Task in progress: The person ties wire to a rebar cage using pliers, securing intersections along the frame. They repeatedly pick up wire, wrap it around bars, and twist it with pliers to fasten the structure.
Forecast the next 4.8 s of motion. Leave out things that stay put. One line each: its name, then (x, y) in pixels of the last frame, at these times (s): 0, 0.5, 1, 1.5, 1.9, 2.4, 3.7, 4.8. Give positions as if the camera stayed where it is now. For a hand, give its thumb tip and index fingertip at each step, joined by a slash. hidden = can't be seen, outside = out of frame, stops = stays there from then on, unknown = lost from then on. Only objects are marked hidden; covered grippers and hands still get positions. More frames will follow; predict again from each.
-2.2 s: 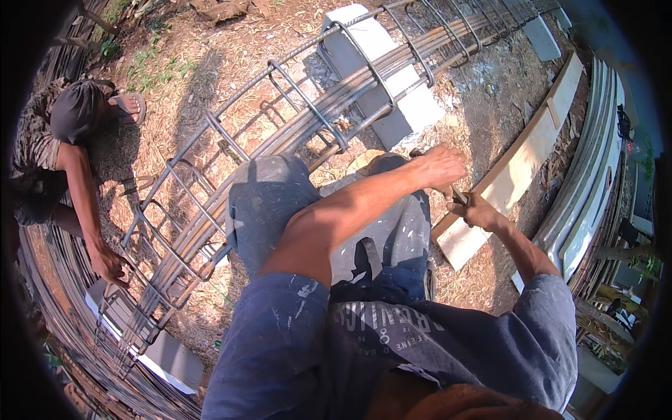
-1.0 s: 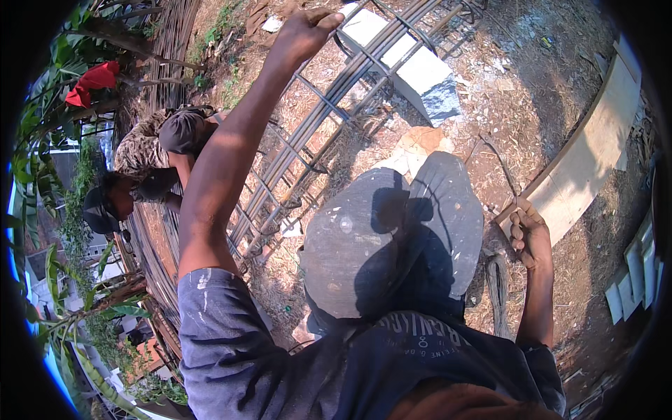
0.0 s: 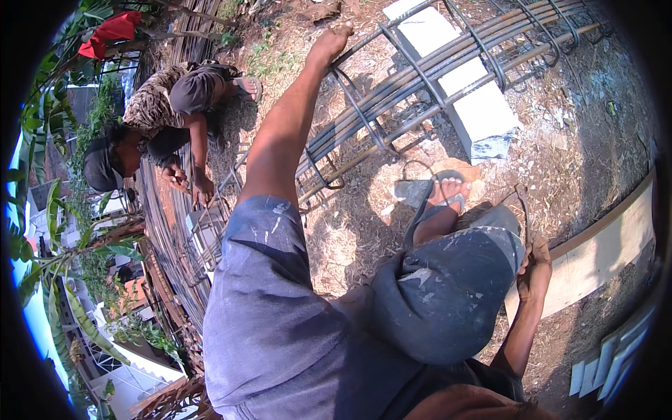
left hand: (355, 29)/(348, 38) (330, 53)/(327, 71) (447, 15)/outside (436, 10)/outside (418, 179)/(418, 174) (522, 109)/(508, 83) (507, 83)/(495, 78) (509, 91)/(497, 72)
right hand: (537, 240)/(533, 233) (530, 254)/(525, 247) (557, 193)/(557, 195) (501, 93)/(509, 88) (524, 97)/(529, 93) (530, 94)/(547, 97) (512, 82)/(508, 81) (512, 88)/(504, 75)

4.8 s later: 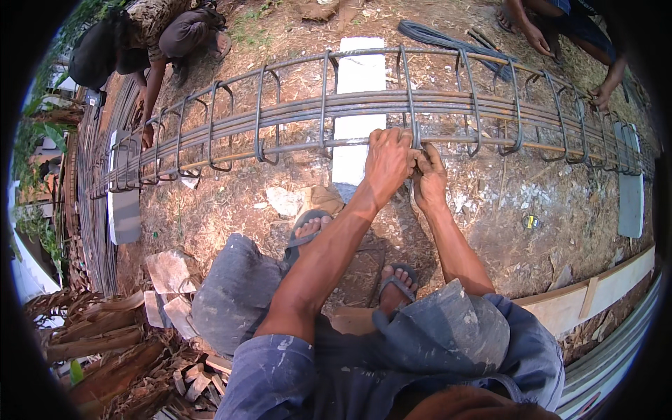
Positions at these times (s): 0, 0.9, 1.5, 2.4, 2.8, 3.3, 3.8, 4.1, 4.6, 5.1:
thin tie wire: (416, 153) (419, 150) (419, 144) (417, 146) (412, 144) (411, 136) (408, 138) (408, 135) (412, 136) (416, 144)
left hand: (408, 154)/(408, 134) (416, 147)/(411, 124) (417, 150)/(423, 130) (405, 147)/(419, 133) (400, 147)/(421, 122) (384, 124)/(402, 113) (382, 131)/(380, 128) (380, 129)/(383, 125) (393, 128)/(388, 128) (394, 145)/(396, 141)
right hand: (419, 155)/(421, 141) (419, 140)/(417, 128) (419, 143)/(416, 134) (407, 151)/(409, 143) (397, 147)/(410, 146) (393, 143)/(409, 149) (390, 140)/(405, 146) (395, 153)/(405, 153) (418, 144)/(416, 139) (413, 155)/(411, 153)

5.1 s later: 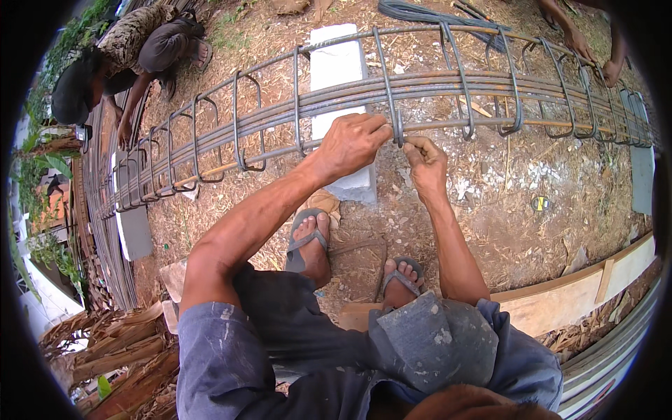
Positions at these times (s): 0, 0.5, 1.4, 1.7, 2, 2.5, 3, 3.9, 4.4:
long-handled steel pliers: (375, 246) (375, 246) (375, 246) (375, 246) (374, 244) (438, 221) (501, 219) (435, 135) (432, 144)
thin tie wire: (400, 139) (400, 143) (397, 149) (403, 184) (401, 187) (401, 187) (396, 147) (457, 145) (418, 140)
left hand: (380, 141)/(381, 137) (394, 135)/(392, 132) (399, 131)/(401, 126) (398, 128)/(400, 119) (321, 165)/(317, 163) (318, 155)/(313, 152) (393, 150)/(399, 155) (429, 154)/(445, 145) (394, 152)/(396, 136)
right hand: (405, 147)/(403, 145) (405, 145)/(403, 148) (413, 162)/(413, 174) (383, 247)/(393, 225) (380, 251)/(391, 233) (450, 219)/(454, 211) (489, 223)/(492, 196) (485, 151)/(470, 130) (472, 170)/(501, 174)

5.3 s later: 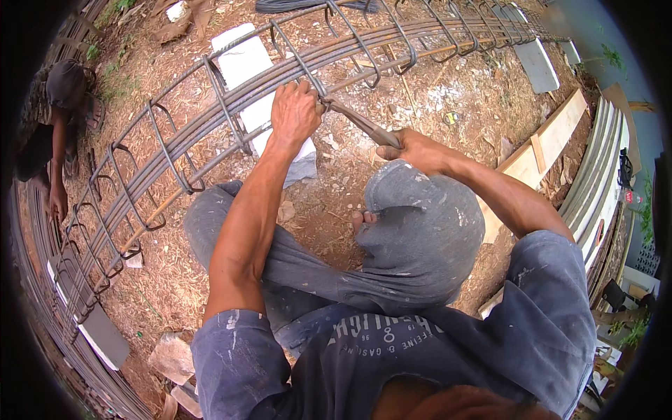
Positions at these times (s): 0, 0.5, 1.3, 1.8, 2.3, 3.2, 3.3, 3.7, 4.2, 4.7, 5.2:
long-handled steel pliers: (368, 126) (360, 136) (374, 148) (385, 155) (406, 64) (408, 110) (413, 113) (397, 119) (405, 105) (394, 94) (404, 149)
left hand: (322, 107)/(311, 100) (319, 107)/(314, 97) (365, 140)/(362, 138) (389, 149)/(392, 135) (395, 73)/(399, 71) (406, 110)/(407, 104) (408, 119)/(408, 116) (415, 133)/(419, 123) (431, 136)/(426, 135) (426, 119)/(427, 116) (403, 158)/(409, 149)
right hand: (380, 153)/(390, 159) (359, 157)/(371, 152) (362, 164)/(370, 143) (392, 147)/(381, 161) (429, 53)/(419, 57) (421, 134)/(435, 110) (422, 137)/(433, 123) (418, 165)/(429, 127) (443, 147)/(441, 142) (434, 128)/(441, 126) (416, 164)/(424, 167)

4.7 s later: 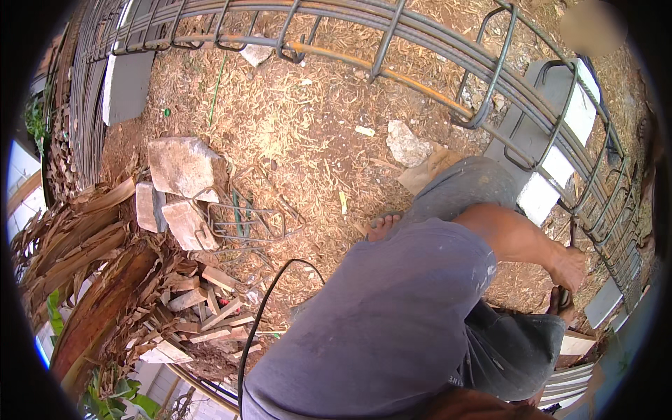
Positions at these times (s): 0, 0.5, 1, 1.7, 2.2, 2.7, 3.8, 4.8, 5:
long-handled steel pliers: (570, 247) (529, 269) (532, 246) (526, 234) stops
left hand: (560, 282)/(561, 281) (528, 275)/(534, 275) (532, 276)/(536, 277) (572, 226)/(586, 217) (573, 229)/(587, 217) (570, 218)/(584, 208) (570, 221)/(585, 214) (571, 232)/(576, 211) (571, 231)/(576, 211)
right hand: (553, 288)/(555, 291) (532, 294)/(526, 294) (548, 279)/(549, 266) (592, 232)/(595, 224) (600, 252)/(602, 250) (603, 252)/(603, 248) (607, 277)/(605, 277) (608, 258)/(607, 258) (597, 243)/(596, 243)

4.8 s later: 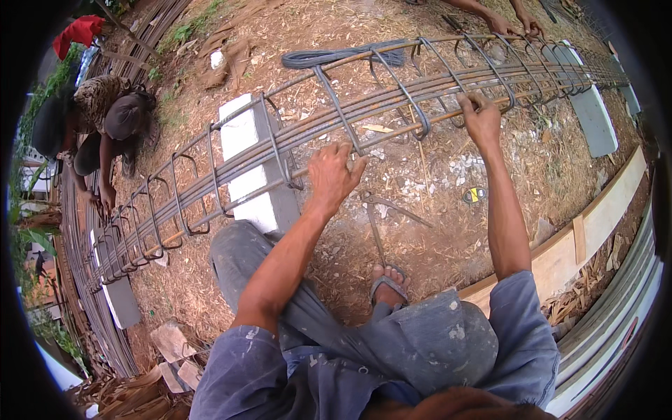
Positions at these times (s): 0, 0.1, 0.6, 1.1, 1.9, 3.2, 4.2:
thin tie wire: hidden hidden hidden (380, 181) (368, 156) (344, 153) (343, 151)
left hand: (372, 161)/(352, 147) (371, 160)/(353, 146) (365, 154)/(354, 147) (364, 156)/(354, 143) (361, 155)/(352, 142) (338, 162)/(338, 159) (331, 141)/(329, 141)
right hand: (474, 94)/(483, 95) (425, 115)/(437, 113) (411, 136)/(414, 140) (387, 174)/(383, 162) (368, 149)/(365, 144) (348, 153)/(352, 155) (349, 157)/(351, 159)

